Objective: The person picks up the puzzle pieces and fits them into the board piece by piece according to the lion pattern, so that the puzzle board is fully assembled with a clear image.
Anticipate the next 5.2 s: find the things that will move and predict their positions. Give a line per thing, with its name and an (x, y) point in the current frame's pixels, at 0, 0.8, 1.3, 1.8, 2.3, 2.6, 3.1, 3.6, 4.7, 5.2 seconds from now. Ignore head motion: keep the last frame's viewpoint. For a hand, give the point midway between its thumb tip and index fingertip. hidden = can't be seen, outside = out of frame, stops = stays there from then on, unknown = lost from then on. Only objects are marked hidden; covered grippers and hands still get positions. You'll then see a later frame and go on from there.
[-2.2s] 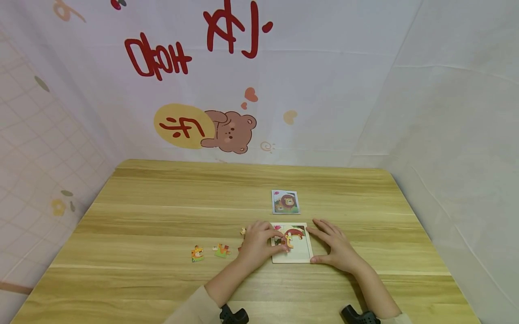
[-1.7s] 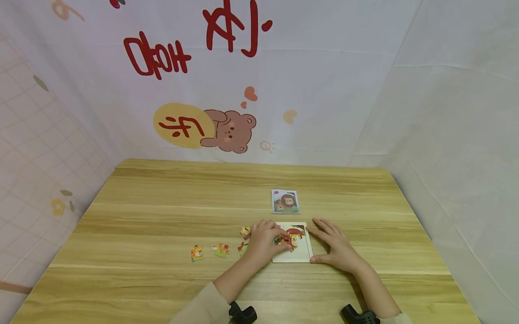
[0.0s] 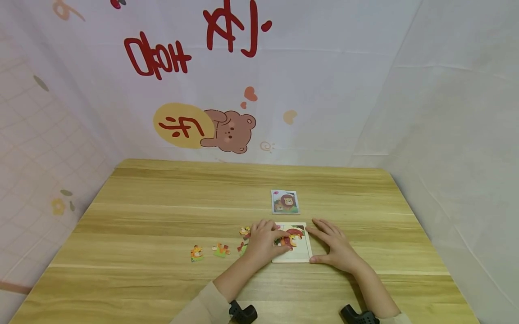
lion face puzzle piece: (245, 232) (245, 232) (245, 232) (245, 232) (246, 234) (246, 234) (255, 234) (274, 241) (296, 240) (298, 241)
left hand: (290, 244) (260, 238) (247, 233) (244, 233) (244, 235) (243, 235) (251, 237) (270, 244) (296, 245) (298, 245)

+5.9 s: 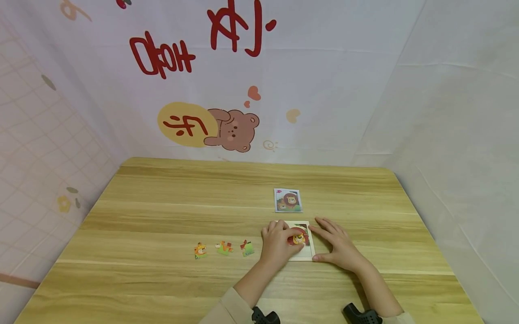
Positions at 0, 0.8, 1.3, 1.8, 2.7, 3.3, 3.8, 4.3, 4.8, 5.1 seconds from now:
left hand: (304, 242) (304, 243) (303, 240) (304, 242) (299, 241) (267, 244) (238, 251) (213, 254) (201, 255) (201, 255)

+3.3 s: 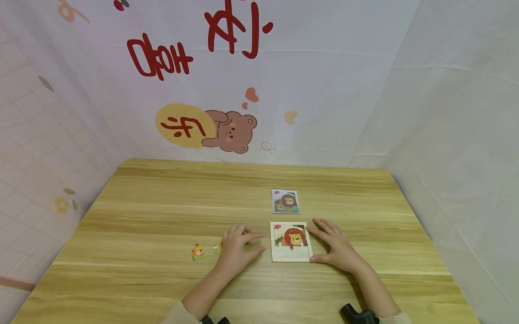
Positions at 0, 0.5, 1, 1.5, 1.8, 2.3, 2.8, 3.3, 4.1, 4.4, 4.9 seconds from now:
orange lion cub puzzle piece: (198, 251) (198, 251) (198, 251) (198, 251) (196, 252) (208, 250) (235, 248) (259, 249) (279, 250) stops
left hand: (265, 245) (236, 253) (210, 255) (198, 256) (198, 256) (209, 252) (237, 253) (263, 253) (284, 254) stops

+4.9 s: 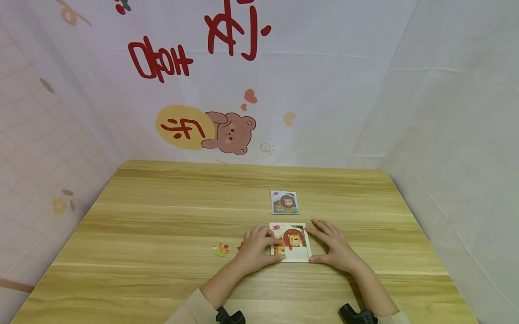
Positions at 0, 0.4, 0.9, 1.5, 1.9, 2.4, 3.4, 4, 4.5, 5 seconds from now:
orange and green lion body puzzle piece: (221, 249) (221, 249) (221, 249) (221, 249) (221, 249) (221, 249) (225, 250) (246, 252) (267, 252) (284, 252)
left hand: (284, 254) (284, 252) (282, 253) (265, 256) (240, 257) (219, 254) (222, 254) (245, 257) (266, 256) (282, 255)

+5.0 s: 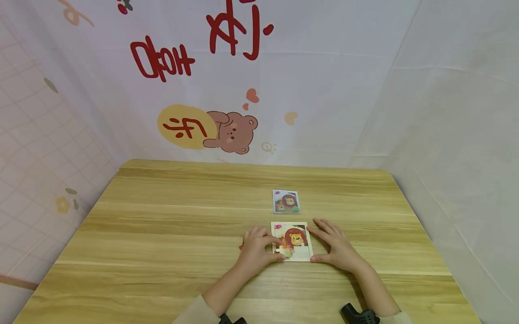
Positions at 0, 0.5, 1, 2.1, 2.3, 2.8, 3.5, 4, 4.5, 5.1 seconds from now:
green grass and tail puzzle piece: (245, 249) (245, 249) (245, 249) (245, 249) (245, 249) (245, 249) (245, 249) (248, 249) (251, 249) (274, 247)
left hand: (284, 254) (292, 254) (293, 254) (292, 252) (292, 252) (271, 253) (245, 253) (245, 256) (249, 256) (272, 252)

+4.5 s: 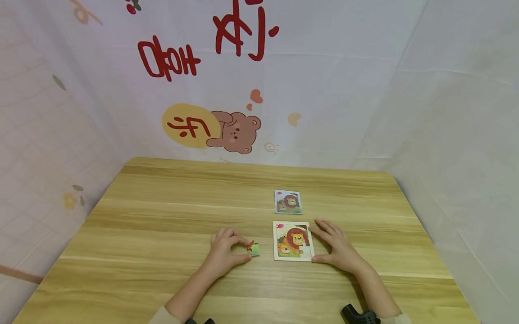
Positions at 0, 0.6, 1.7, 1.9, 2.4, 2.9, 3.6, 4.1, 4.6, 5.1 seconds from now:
green grass and tail puzzle piece: (253, 248) (275, 247) (304, 250) stops
left hand: (250, 255) (273, 252) (302, 253) (303, 254) (304, 254) (306, 252) stops

